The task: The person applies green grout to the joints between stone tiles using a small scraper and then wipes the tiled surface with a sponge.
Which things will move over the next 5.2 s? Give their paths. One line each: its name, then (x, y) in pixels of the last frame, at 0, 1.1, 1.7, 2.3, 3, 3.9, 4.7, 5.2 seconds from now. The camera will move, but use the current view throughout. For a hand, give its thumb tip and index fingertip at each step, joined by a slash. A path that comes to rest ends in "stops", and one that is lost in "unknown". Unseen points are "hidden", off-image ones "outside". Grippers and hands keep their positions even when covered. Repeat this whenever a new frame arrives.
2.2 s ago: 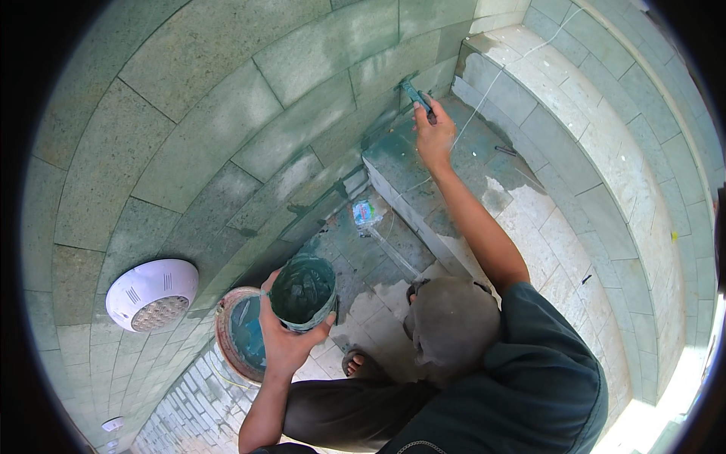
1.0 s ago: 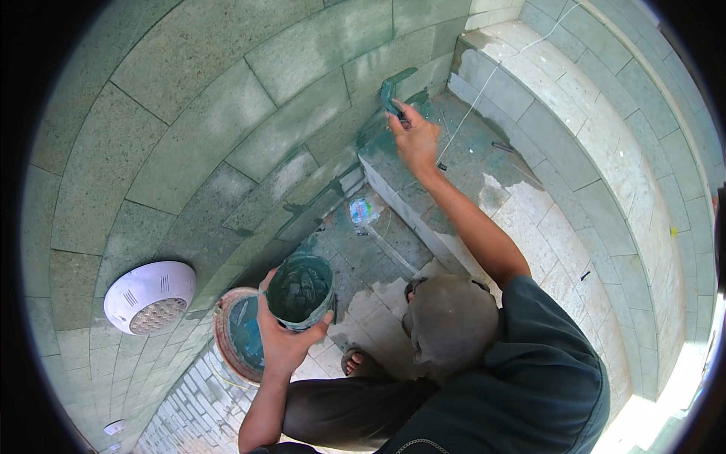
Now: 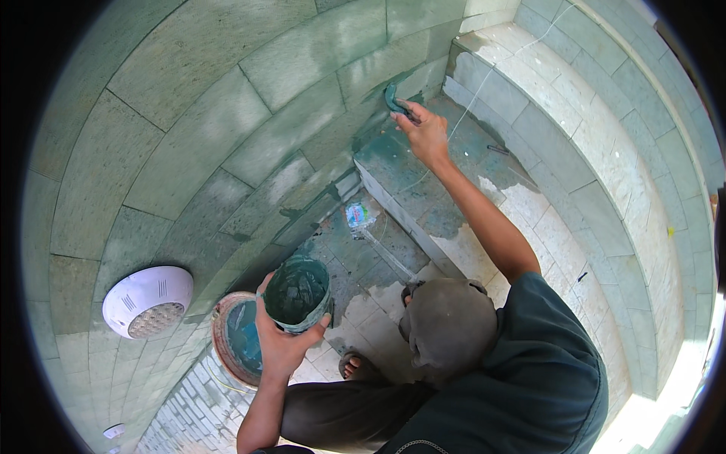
small cup of green grout: hidden (297, 293) (308, 295) (309, 298) (312, 294) (309, 294) (305, 298) (302, 296)
small grout-covered scraper: (396, 103) (397, 105) (296, 293) (304, 294) (306, 279) (315, 267) (395, 116) (442, 78)
right hand: (398, 112)/(399, 101) (401, 111)/(400, 101) (324, 287)/(297, 281) (306, 296)/(300, 289) (321, 283)/(308, 274) (327, 249)/(312, 239) (405, 131)/(404, 120) (437, 91)/(439, 82)

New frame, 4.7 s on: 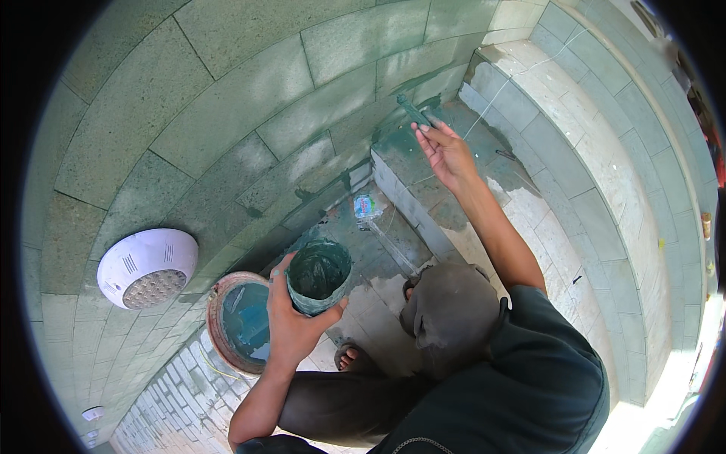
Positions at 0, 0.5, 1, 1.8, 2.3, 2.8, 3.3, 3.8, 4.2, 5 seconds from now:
small cup of green grout: (318, 276) (314, 274) (337, 281) (333, 294) (330, 291) (333, 289) (331, 289) (329, 289) stops
small grout-covered scraper: (415, 112) (458, 84) (435, 92) (455, 86) (457, 86) (460, 83) (417, 104) (381, 125) (405, 107) (444, 59)
left hand: (340, 302)/(300, 257) (337, 302)/(301, 258) (351, 310)/(314, 262) (353, 326)/(317, 274) (351, 323)/(314, 270) (352, 320)/(316, 267) (352, 319)/(313, 265) (351, 321)/(311, 270) (348, 321)/(308, 268) (345, 316)/(307, 264)
right hand: (424, 127)/(422, 117) (452, 96)/(454, 88) (429, 103)/(436, 89) (446, 98)/(453, 86) (452, 97)/(456, 87) (455, 95)/(459, 83) (422, 112)/(425, 97) (387, 138)/(388, 118) (412, 117)/(414, 104) (443, 71)/(448, 59)

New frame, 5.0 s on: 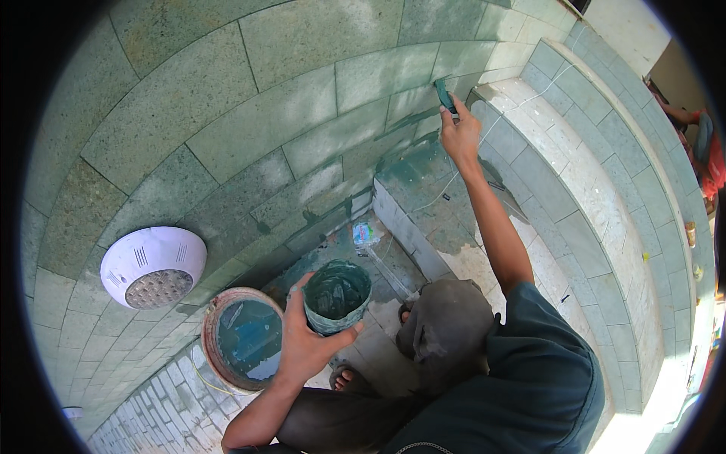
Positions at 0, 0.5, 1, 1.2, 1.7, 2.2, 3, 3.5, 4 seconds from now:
small grout-covered scraper: (445, 96) (449, 91) (463, 90) (430, 102) (464, 87) (416, 108) (458, 89) (456, 92) (377, 223)
right hand: (444, 107)/(448, 97) (461, 95)/(453, 96) (454, 96)/(462, 90) (427, 110)/(432, 98) (469, 94)/(471, 89) (418, 120)/(420, 107) (453, 94)/(457, 88) (463, 97)/(461, 90) (405, 219)/(382, 195)

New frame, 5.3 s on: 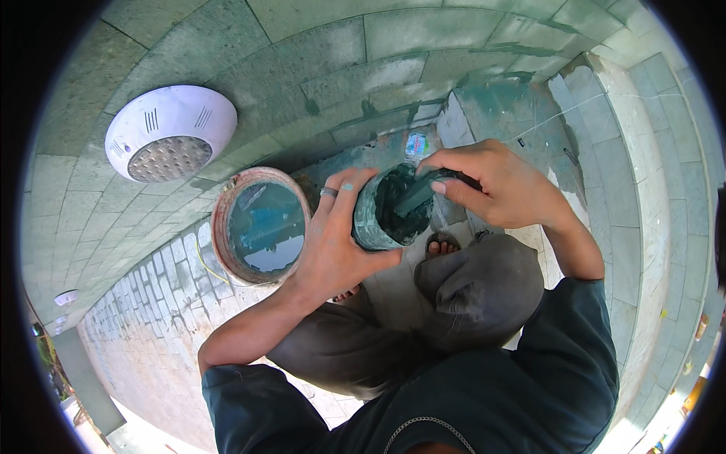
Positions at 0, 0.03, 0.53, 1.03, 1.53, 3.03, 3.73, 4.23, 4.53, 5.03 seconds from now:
small cup of green grout: (391, 208) (392, 208) (393, 212) (392, 210) (395, 216) (380, 205) (378, 204) (376, 203) (377, 204) (383, 204)
small grout-covered scraper: (422, 191) (420, 195) (416, 209) (425, 179) (418, 213) (577, 47) (557, 44) (559, 44) (565, 50) (562, 60)
left hand: (393, 243)/(374, 170) (393, 243)/(374, 171) (393, 250)/(378, 177) (392, 247)/(379, 172) (392, 252)/(383, 178) (386, 239)/(371, 177) (378, 236)/(368, 175) (379, 237)/(369, 175) (380, 237)/(370, 176) (388, 241)/(372, 179)
right hand: (440, 189)/(433, 180) (437, 193)/(432, 183) (427, 202)/(423, 198) (440, 185)/(428, 165) (431, 209)/(428, 199) (572, 56)/(574, 48) (557, 55)/(563, 46) (562, 56)/(568, 47) (563, 65)/(570, 54) (563, 75)/(568, 62)

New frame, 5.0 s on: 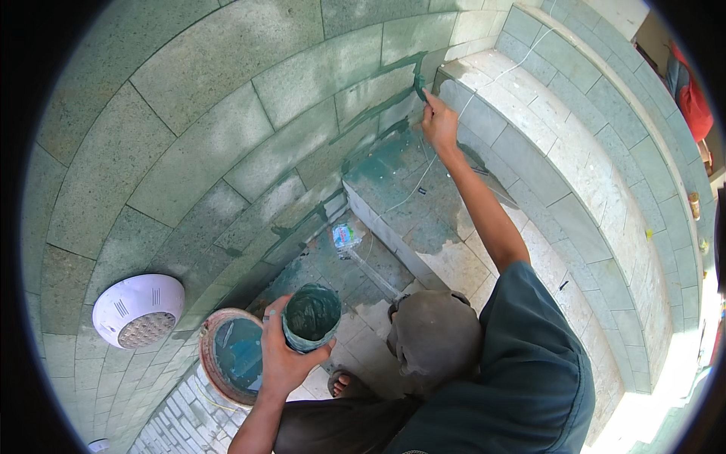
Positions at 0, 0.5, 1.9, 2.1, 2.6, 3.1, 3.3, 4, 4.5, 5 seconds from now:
small grout-covered scraper: (421, 90) (418, 97) (441, 76) (435, 72) (424, 103) (429, 89) (431, 79) (422, 107) (408, 117) (379, 165)
right hand: (429, 103)/(426, 88) (429, 111)/(424, 95) (437, 80)/(436, 74) (439, 82)/(441, 74) (429, 114)/(427, 104) (431, 92)/(428, 85) (427, 82)/(425, 75) (424, 116)/(424, 105) (412, 124)/(412, 120) (386, 172)/(379, 161)

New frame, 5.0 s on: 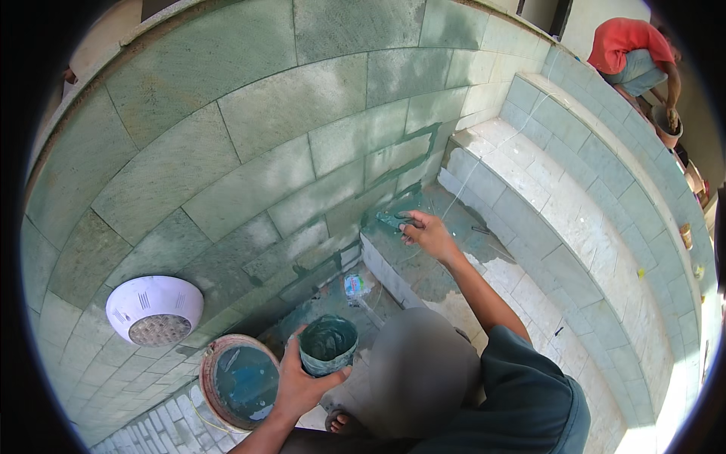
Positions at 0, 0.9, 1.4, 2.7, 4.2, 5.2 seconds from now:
small cup of green grout: (328, 345) (338, 349) (337, 349) (330, 341) (332, 344) (302, 353)
small grout-covered scraper: (397, 220) (335, 244) (318, 268) (316, 273) (340, 334) (379, 224)
left hand: (348, 370)/(316, 330) (358, 377)/(327, 332) (359, 375)/(331, 336) (353, 363)/(328, 332) (346, 367)/(312, 321) (323, 380)/(290, 335)
right hand: (403, 227)/(397, 217) (353, 254)/(342, 234) (337, 276)/(325, 256) (335, 283)/(323, 264) (355, 332)/(346, 333) (401, 230)/(393, 226)

